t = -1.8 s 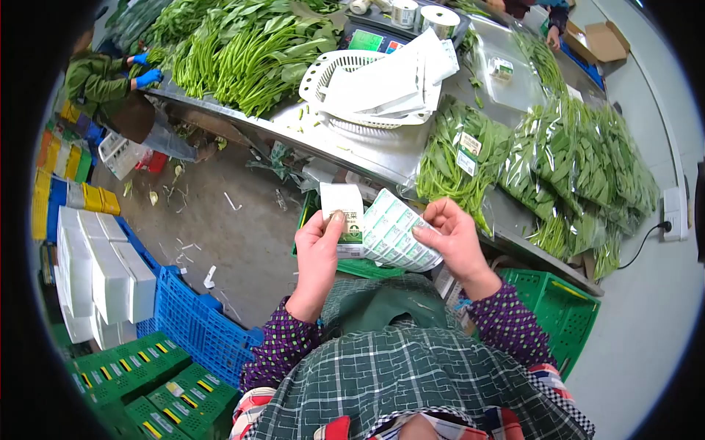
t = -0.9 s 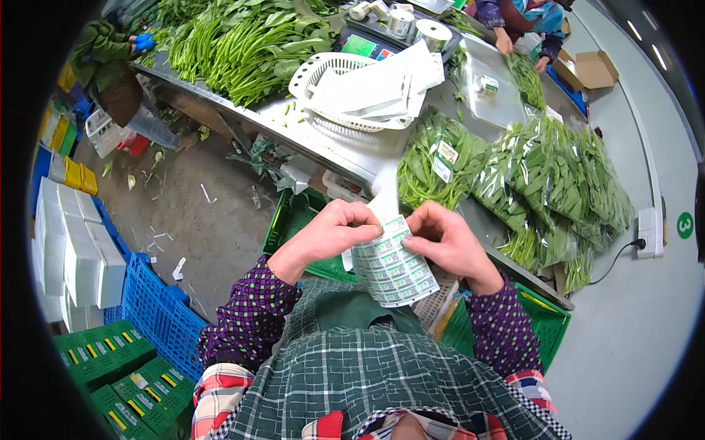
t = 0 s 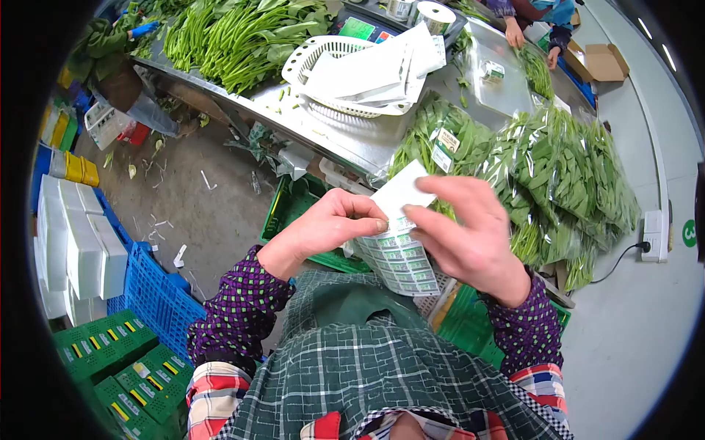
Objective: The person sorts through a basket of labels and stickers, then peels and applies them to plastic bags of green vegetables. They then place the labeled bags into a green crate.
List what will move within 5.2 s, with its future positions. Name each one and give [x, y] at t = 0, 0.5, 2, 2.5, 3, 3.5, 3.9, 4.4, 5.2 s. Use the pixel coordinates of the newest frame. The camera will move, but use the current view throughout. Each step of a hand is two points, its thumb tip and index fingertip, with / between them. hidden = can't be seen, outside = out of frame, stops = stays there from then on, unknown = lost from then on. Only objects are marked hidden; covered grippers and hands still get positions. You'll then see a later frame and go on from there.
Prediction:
sheet of small green stickers: [402, 247] [393, 265] [395, 241] [430, 261] [488, 273] [464, 250] [450, 246] [388, 229] [338, 213]
green crate with yellow handles: [518, 321] [518, 321] [518, 321] [518, 321] [496, 357] [530, 402] [570, 385] [554, 356] [555, 357]
left hand: [382, 228]/[388, 229] [394, 236]/[398, 239] [381, 218]/[383, 218] [437, 225]/[437, 229] [495, 243]/[492, 247] [474, 212]/[472, 217] [449, 213]/[449, 219] [371, 201]/[375, 205] [322, 188]/[326, 190]
right hand: [427, 231]/[418, 205] [417, 243]/[407, 227] [461, 153]/[462, 162] [535, 349]/[551, 355] [461, 430]/[458, 433] outside [614, 403]/[606, 416] [630, 358]/[648, 357] [442, 154]/[448, 158]

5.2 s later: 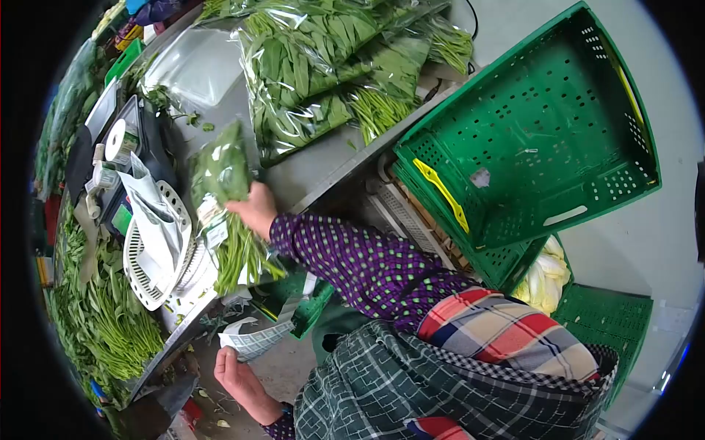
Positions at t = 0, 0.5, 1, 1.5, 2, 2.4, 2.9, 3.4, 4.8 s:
sheet of small green stickers: [253, 339] [253, 334] [287, 321] [317, 266] [297, 274] [266, 293] [270, 295] [242, 273] [253, 262]
bag of leafy greens: [229, 207] [462, 108] [451, 172] [431, 164] [431, 164] [431, 164] [431, 164] [431, 164] hidden
bag of leafy greens: hidden hidden [286, 76] [286, 76] [279, 82] [306, 79] [303, 113] stops
left hand: [229, 348]/[231, 344] [228, 343]/[233, 342] [261, 324]/[267, 324] [290, 273]/[297, 271] [276, 288]/[281, 285] [251, 306]/[257, 302] [255, 313]/[257, 307] [234, 284]/[238, 277] [245, 278]/[251, 276]
right hand: [228, 205]/[238, 193] [509, 128]/[508, 103] [471, 159]/[475, 161] [317, 127]/[325, 122] [281, 117]/[287, 111] [320, 35]/[314, 32] [220, 174]/[226, 159] [239, 264]/[222, 254] [188, 143]/[169, 120]

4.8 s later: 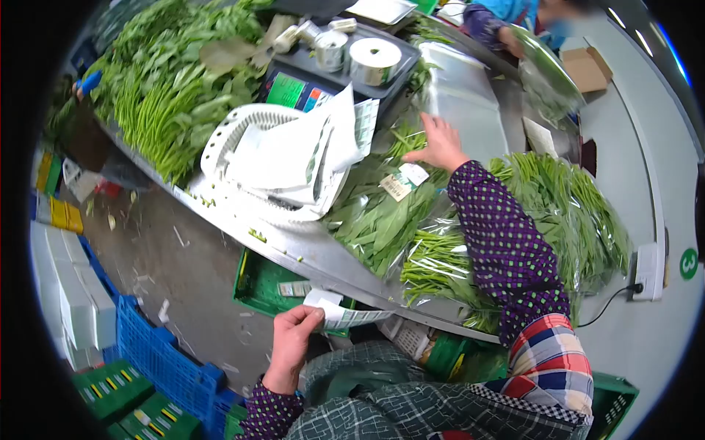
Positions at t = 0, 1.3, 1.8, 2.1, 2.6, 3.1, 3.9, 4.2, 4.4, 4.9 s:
sheet of small green stickers: [342, 315] [392, 381] [411, 379] [410, 380] [370, 342] [344, 330] [330, 352] [352, 361] [393, 385] [402, 382]
bag of leafy greens: [391, 198] [461, 379] [449, 390] [449, 390] [449, 390] [449, 390] [449, 390] [449, 390] [449, 390] hidden
bag of leafy greens: [545, 77] [545, 77] [545, 77] [545, 77] [545, 77] [545, 77] [385, 207] [548, 359] [510, 406] [467, 394]
left hand: [321, 313]/[325, 316] [382, 365]/[381, 367] [398, 369]/[396, 367] [402, 368]/[402, 371] [347, 326]/[347, 329] [321, 328]/[325, 330] [305, 348]/[308, 350] [338, 351]/[340, 354] [380, 376]/[379, 377] [387, 373]/[387, 374]
right hand: [407, 157]/[421, 120] [479, 422]/[475, 422] [482, 405]/[494, 398] [420, 396]/[430, 385] [444, 313]/[447, 303] [445, 200]/[445, 199] [412, 208]/[421, 208] [544, 416]/[554, 403] [531, 419]/[532, 414] [486, 319]/[494, 312]

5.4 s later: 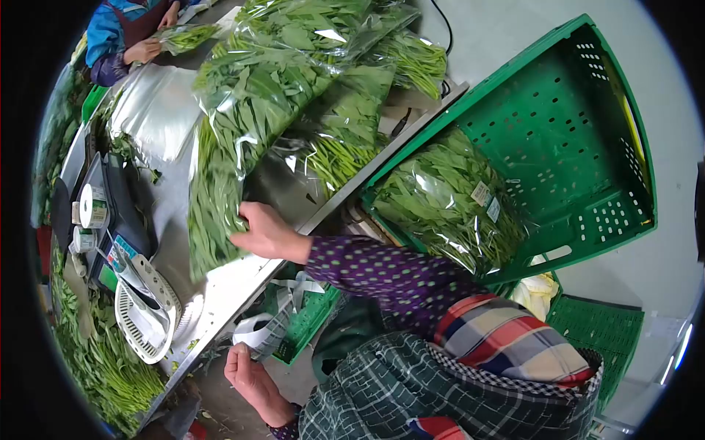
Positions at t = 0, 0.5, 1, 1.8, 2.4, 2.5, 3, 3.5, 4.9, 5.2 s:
sheet of small green stickers: [262, 333] [262, 372] [233, 379] [263, 364] [259, 334] [253, 334] [255, 341] [273, 341] [256, 325] [256, 322]
bag of leafy greens: [187, 38] [187, 38] [187, 38] [187, 38] [187, 38] [187, 38] [180, 186] [182, 140] [402, 263] [402, 263]
bag of leafy greens: [218, 203] [196, 257] [206, 255] [206, 255] [206, 255] [206, 255] [206, 255] [206, 255] [217, 71] [193, 107]
bag of leafy greens: hidden hidden [169, 60] [169, 60] [169, 60] [169, 60] [169, 60] [169, 60] [169, 60] [175, 198]
left hand: [241, 347]/[248, 347] [237, 383]/[241, 381] [225, 383]/[231, 377] [239, 372]/[246, 370] [244, 346]/[251, 344] [239, 346]/[246, 344] [242, 355]/[247, 353] [251, 350]/[257, 352] [243, 339]/[249, 336] [244, 338]/[249, 336]
right hand: [237, 233]/[245, 222] [112, 250]/[101, 255] [244, 380]/[229, 367] [179, 275]/[183, 272] [142, 194]/[145, 191] [139, 201]/[142, 196] [158, 176]/[176, 147] [218, 177]/[216, 126] [232, 53]/[230, 62] [175, 180]/[189, 176]

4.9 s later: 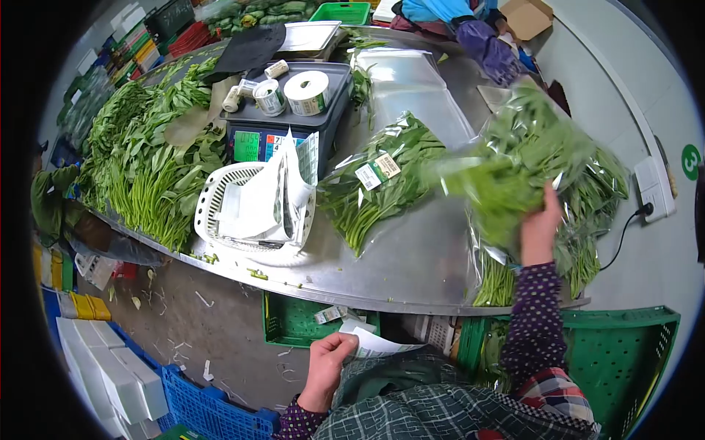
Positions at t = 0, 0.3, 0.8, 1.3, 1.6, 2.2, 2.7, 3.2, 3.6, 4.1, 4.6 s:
sheet of small green stickers: [377, 343] [374, 339] [368, 331] [339, 326] [341, 310] [337, 316] [348, 344] [334, 351] [340, 348] [344, 350] [337, 365]
bag of leafy greens: [518, 165] [460, 148] stops
bag of leafy greens: [380, 178] [381, 180] [393, 223] stops
bag of leafy greens: hidden hidden hidden hidden hidden hidden [350, 191] [350, 191] [350, 191] [350, 191] [372, 195]
left hand: [352, 340]/[358, 343] [349, 339]/[353, 340] [347, 328]/[351, 329] [321, 300]/[327, 298] [326, 289]/[332, 287] [320, 289]/[327, 291] [342, 331]/[345, 334] [322, 351]/[325, 352] [325, 343]/[329, 345] [332, 348]/[335, 349] [319, 362]/[322, 363]
right hand: [550, 182]/[541, 181] [405, 178]/[411, 186] [419, 265]/[425, 247] [371, 325]/[370, 316] [375, 323]/[378, 322] [371, 319]/[366, 309] [380, 342]/[378, 338] [402, 238]/[405, 237] [412, 215]/[414, 215] [354, 174]/[353, 174] [384, 170]/[388, 174]

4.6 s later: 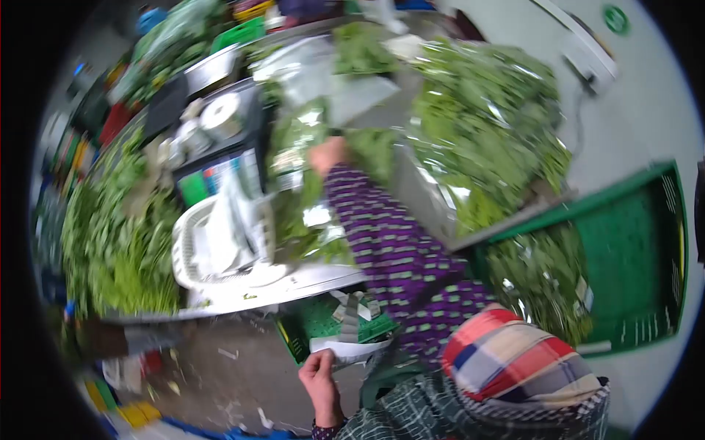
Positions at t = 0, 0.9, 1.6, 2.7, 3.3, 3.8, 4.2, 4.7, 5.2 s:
sheet of small green stickers: [347, 349] [423, 326] [354, 329] [387, 347] [389, 317] [352, 306] [339, 306] [324, 293] [304, 311]
bag of leafy greens: [363, 49] [363, 49] [363, 49] [363, 49] [363, 49] [363, 49] [363, 49] [363, 49] [329, 180]
bag of leafy greens: [372, 159] [372, 159] [372, 159] [583, 199] [562, 266] stops
bag of leafy greens: [306, 176] [567, 308] [567, 308] [567, 308] hidden hidden hidden hidden hidden
left hand: [329, 352]/[332, 353] [398, 302]/[402, 307] [322, 320]/[327, 321] [363, 329]/[368, 332] [359, 294]/[365, 299] [308, 301]/[318, 300] [303, 301]/[310, 299] [290, 290]/[298, 289] [275, 321]/[283, 320]
right hand: [315, 152]/[321, 154] [489, 336]/[494, 313] [383, 303]/[380, 290] [636, 262]/[641, 236] [437, 328]/[433, 300] [390, 284]/[377, 260] [385, 286]/[381, 280] [356, 265]/[348, 262] [336, 164]/[360, 131]

